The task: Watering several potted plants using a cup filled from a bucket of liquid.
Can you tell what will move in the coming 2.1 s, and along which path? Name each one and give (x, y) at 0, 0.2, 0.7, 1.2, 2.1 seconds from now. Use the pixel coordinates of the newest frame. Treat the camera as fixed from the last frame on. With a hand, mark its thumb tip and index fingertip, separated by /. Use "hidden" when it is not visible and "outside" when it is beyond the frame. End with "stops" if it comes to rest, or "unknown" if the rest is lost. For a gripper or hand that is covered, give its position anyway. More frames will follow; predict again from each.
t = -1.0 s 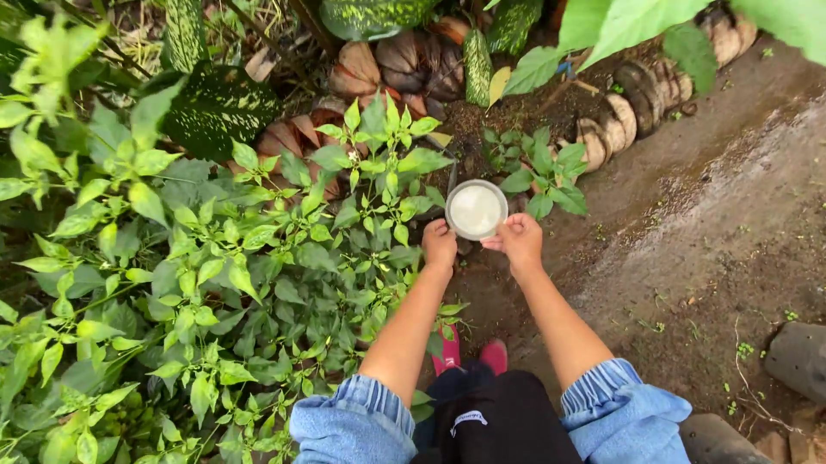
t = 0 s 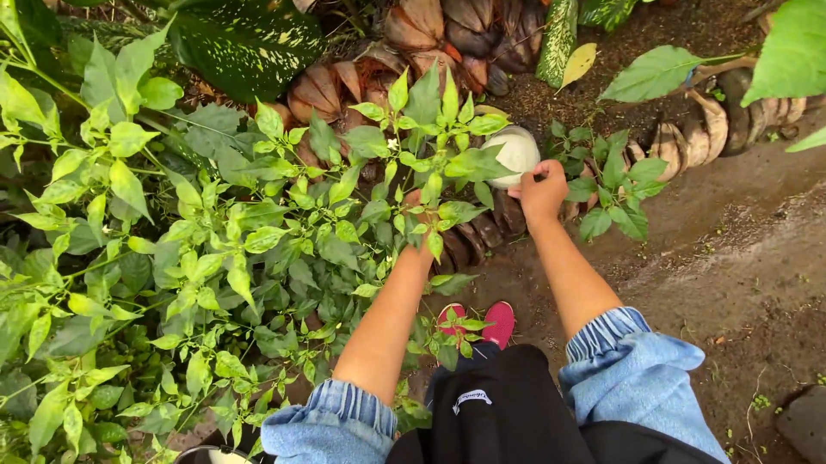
small translucent plastic cup: (512, 155) (511, 146) (511, 155) (487, 186) (499, 154)
left hand: (417, 190)/(424, 185) (400, 180)/(416, 174) (404, 184)/(418, 176) (417, 200)/(427, 196) (467, 176)/(460, 168)
right hand: (526, 173)/(535, 168) (523, 164)/(532, 159) (524, 173)/(532, 168) (498, 199)/(504, 193) (509, 176)/(516, 173)

